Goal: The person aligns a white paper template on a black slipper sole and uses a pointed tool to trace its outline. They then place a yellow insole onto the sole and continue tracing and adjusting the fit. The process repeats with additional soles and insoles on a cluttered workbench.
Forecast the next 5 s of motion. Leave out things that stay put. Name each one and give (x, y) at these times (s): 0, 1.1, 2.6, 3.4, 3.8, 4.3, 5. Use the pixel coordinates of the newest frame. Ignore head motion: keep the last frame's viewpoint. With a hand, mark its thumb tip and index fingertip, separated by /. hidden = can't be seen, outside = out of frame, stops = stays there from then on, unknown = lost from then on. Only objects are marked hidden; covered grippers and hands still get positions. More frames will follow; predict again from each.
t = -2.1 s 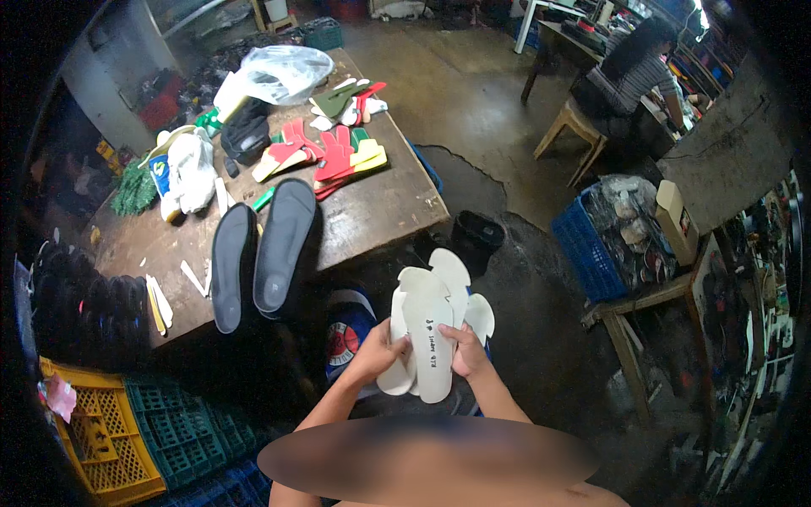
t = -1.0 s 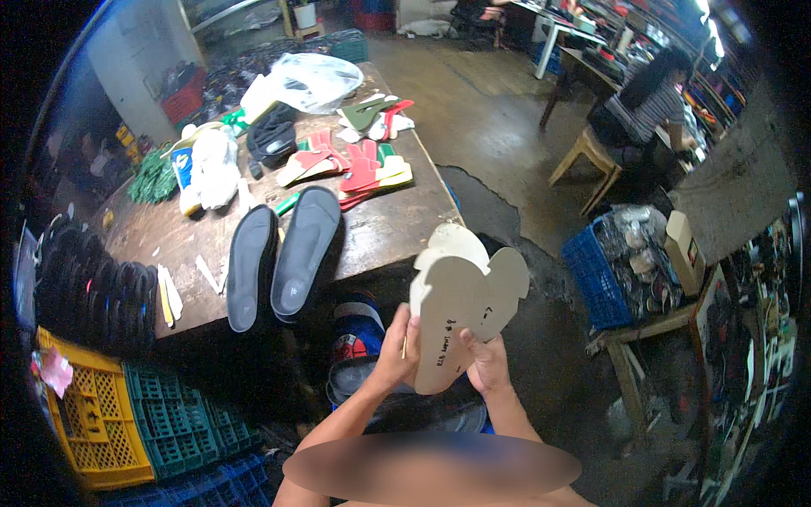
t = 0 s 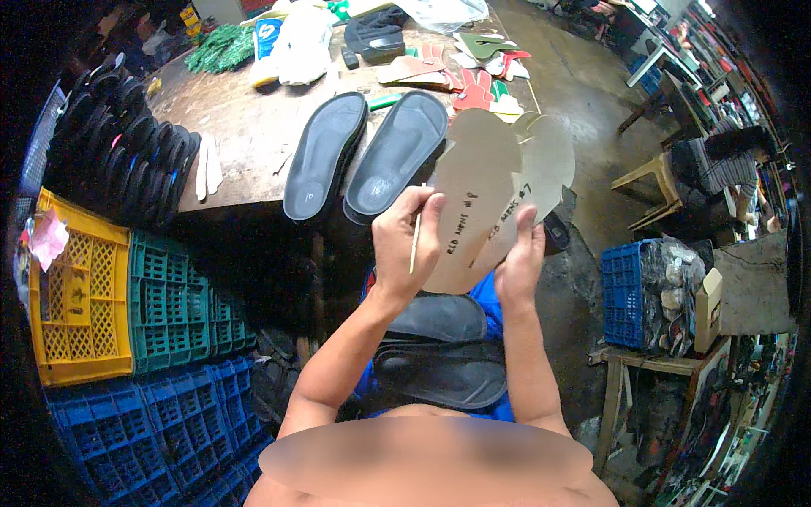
white and yellow sole template marked #8: (471, 203) (376, 266) (454, 364) (446, 361) (452, 365) (450, 393) (465, 404)
stack of white sole templates: (528, 196) (503, 194) stops
thin pointed marking tool: (416, 237) (314, 277) (392, 374) (382, 365) (402, 362) (414, 384) (428, 381)
black slipper sole: (444, 376) (463, 362) (480, 378) (470, 379) (475, 377) (467, 367) (467, 379)
left hand: (440, 195)/(438, 198) (347, 246)/(356, 259) (422, 364)/(423, 349) (409, 355)/(412, 347) (430, 355)/(429, 342) (442, 386)/(455, 354) (466, 387)/(450, 384)
right hand: (532, 208)/(514, 195) (508, 376)/(511, 360) (489, 351)/(503, 331) (480, 344)/(496, 335) (482, 361)/(501, 352) (463, 396)/(463, 382) (460, 408)/(462, 390)

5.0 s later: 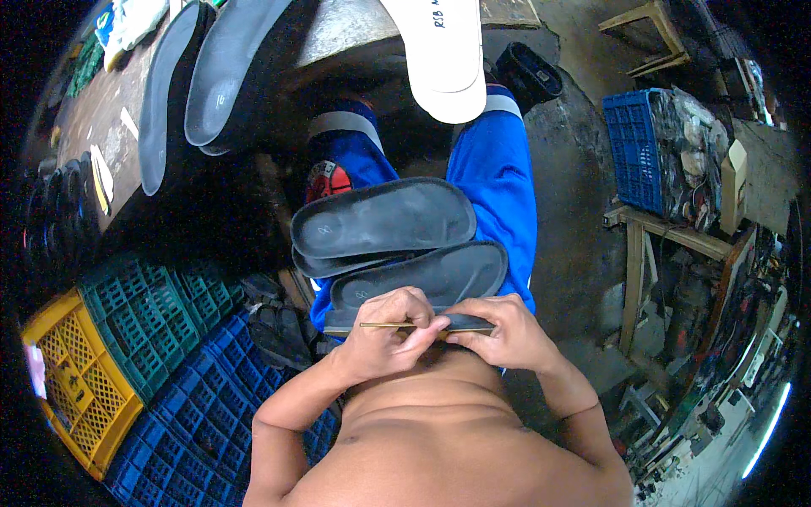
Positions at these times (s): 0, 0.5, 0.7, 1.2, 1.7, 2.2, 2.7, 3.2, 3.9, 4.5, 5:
white and yellow sole template marked #8: (454, 335) (456, 335) (438, 337) (431, 326) (428, 328) (421, 340) (397, 326) (394, 324) (404, 310) (411, 300) (454, 302)
thin pointed marking tool: (390, 326) (394, 326) (386, 309) (394, 299) (398, 279) (404, 300) (417, 349) (423, 347) (421, 314) (311, 248) (205, 175)
black slipper sole: (437, 323) (439, 324) (438, 324) (432, 296) (426, 293) (419, 364) (418, 339) (420, 337) (454, 299) (140, 166) (116, 167)
left hand: (446, 322)/(420, 325) (449, 320)/(422, 325) (434, 302)/(415, 308) (434, 313)/(424, 289) (433, 303)/(429, 287) (439, 306)/(447, 308) (455, 347)/(440, 341) (460, 345)/(448, 340) (442, 322)/(437, 286) (96, 167)/(107, 174) (224, 207)/(225, 204)
right hand: (447, 343)/(447, 316) (450, 341)/(450, 316) (449, 341)/(449, 314) (454, 319)/(458, 276) (456, 331)/(462, 293) (483, 348)/(474, 336) (480, 332)/(473, 319) (478, 338)/(474, 321) (479, 329)/(494, 290) (475, 270)/(475, 268) (522, 267)/(520, 265)

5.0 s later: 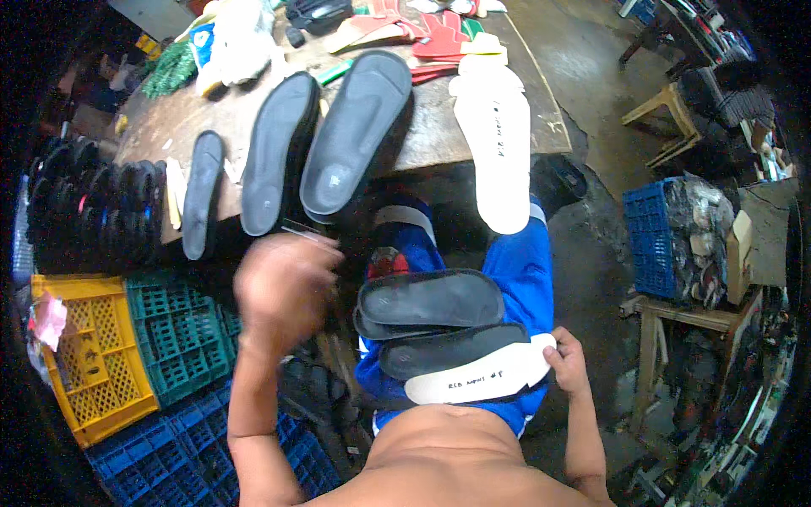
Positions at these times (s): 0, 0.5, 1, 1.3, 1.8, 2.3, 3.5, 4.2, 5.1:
white and yellow sole template marked #8: (482, 376) (478, 372) (465, 377) (476, 366) (478, 368) (490, 366) (471, 391) (471, 393) (443, 400)
thin pointed marking tool: (304, 234) (352, 327) (394, 351) (419, 365) (413, 369) (445, 358) (436, 369) (445, 364) (435, 386)
black slipper sole: (431, 299) (433, 293) (465, 347) (473, 340) (475, 339) (485, 339) (466, 377) (467, 379) (441, 419)
left hand: (316, 265)/(317, 263) (384, 330)/(383, 307) (413, 370)/(426, 360) (444, 375)/(441, 343) (445, 375)/(441, 351) (475, 368)/(470, 342) (466, 373)/(465, 372) (470, 366)/(471, 367) (460, 373)/(471, 358)
right hand: (542, 349)/(540, 347) (544, 344)/(539, 338) (518, 338)/(541, 319) (514, 343)/(531, 332) (517, 343)/(534, 334) (520, 348)/(539, 343) (480, 388)/(485, 373) (482, 389)/(487, 378) (495, 403)/(484, 392)

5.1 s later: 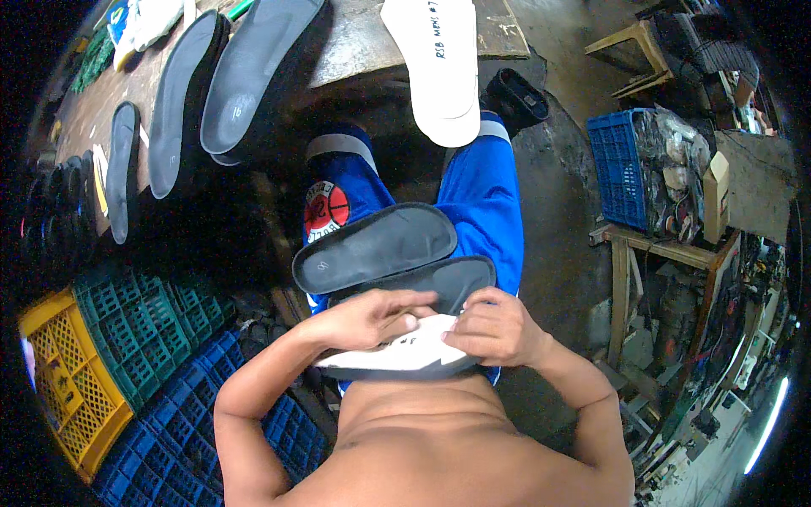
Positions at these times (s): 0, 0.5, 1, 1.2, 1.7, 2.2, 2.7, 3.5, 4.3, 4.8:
white and yellow sole template marked #8: (405, 351) (429, 332) (433, 330) (431, 331) (439, 324) (422, 317) (441, 309) (443, 347) (433, 285) (445, 295)
thin pointed marking tool: (391, 338) (386, 354) (391, 353) (390, 352) hidden hidden hidden hidden hidden (385, 274)
black slipper sole: (405, 373) (423, 344) (423, 343) (422, 341) (402, 306) (127, 163) (112, 167) stops
black slipper sole: (424, 281) (424, 281) (424, 281) (424, 281) (424, 281) (424, 281) (424, 281) (430, 305) (481, 246) (476, 261)
left hand: (420, 317)/(432, 298) (428, 351)/(419, 348) (430, 346)/(421, 344) (426, 355)/(422, 350) (363, 317)/(359, 276) (92, 157)/(91, 156) (359, 296)/(349, 229) (354, 321)/(381, 322) (423, 328)/(434, 304) (404, 306)/(400, 264)
right hand: (465, 348)/(450, 337) (456, 353)/(449, 328) (454, 351)/(449, 328) (452, 349)/(453, 328) (453, 330)/(475, 307) (474, 311)/(476, 296) (506, 291)/(511, 275) (478, 316)/(487, 299) (482, 260)/(492, 229) (474, 268)/(497, 245)

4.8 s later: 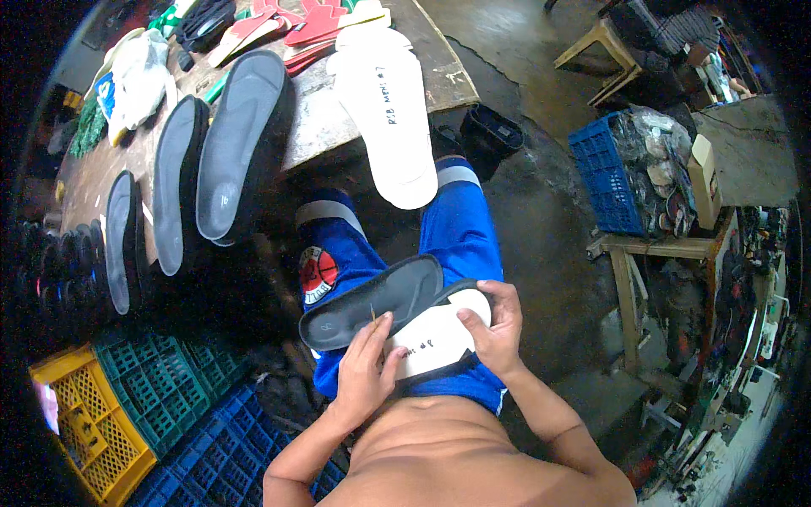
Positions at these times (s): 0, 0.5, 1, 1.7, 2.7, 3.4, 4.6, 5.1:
white and yellow sole template marked #8: (433, 338) (437, 345) (441, 347) (427, 365) (435, 365) (406, 379) (426, 363) (418, 358)
thin pointed marking tool: (376, 326) (389, 324) (402, 323) (378, 372) (405, 352) (385, 339) (399, 397) (241, 372)
black slipper sole: (444, 311) (442, 312) (435, 317) (416, 353) (423, 353) (421, 366) (425, 375) (429, 358)
left hand: (398, 353)/(389, 315) (407, 357)/(402, 328) (427, 343)/(418, 318) (408, 369)/(424, 347) (427, 346)/(430, 345) (416, 352)/(422, 343) (431, 385)/(424, 380) (421, 382)/(419, 353)
right hand: (457, 311)/(476, 286) (468, 310)/(480, 296) (469, 320)/(486, 296) (447, 364)/(445, 347) (448, 364)/(447, 347) (453, 398)/(437, 382) (458, 374)/(440, 360) (446, 367)/(468, 347)

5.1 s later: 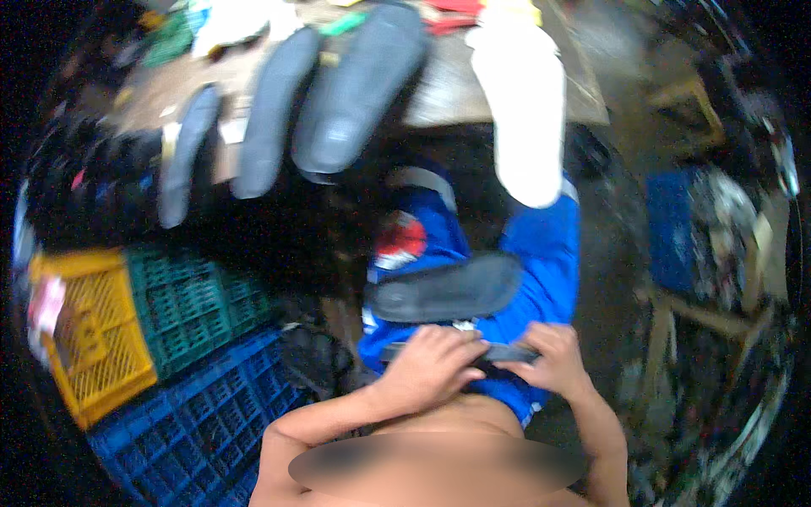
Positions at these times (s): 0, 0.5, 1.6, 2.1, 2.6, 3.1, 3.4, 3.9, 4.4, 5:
white and yellow sole template marked #8: (473, 350) (465, 344) (467, 362) (469, 354) (468, 323) (468, 325) (480, 331) (476, 360) (468, 364) (485, 372)
thin pointed marking tool: (299, 319) (171, 235) hidden hidden (407, 320) (408, 319) (419, 314) (423, 346) (439, 329) (451, 359)
black slipper sole: (488, 354) (221, 194) (176, 154) stops
black slipper sole: (446, 289) (446, 289) (452, 283) (462, 319) (478, 344) (480, 352) (490, 297) (478, 340) (475, 348) (469, 357)
left hand: (470, 375)/(479, 346) (173, 214)/(181, 219) (413, 318)/(418, 293) (411, 339)/(433, 342) (432, 323)/(431, 298) (433, 328)/(433, 309) (449, 326)/(446, 309) (454, 356)/(452, 335) (459, 343)/(475, 306) (485, 366)/(479, 359)
right hand: (498, 367)/(524, 353) (512, 335)/(518, 328) (542, 376)/(533, 344) (517, 332)/(543, 286) (516, 319)/(535, 300) (521, 319)/(534, 308) (531, 336)/(549, 319) (498, 363)/(503, 341) (499, 369)/(496, 362) (497, 377)/(494, 369)

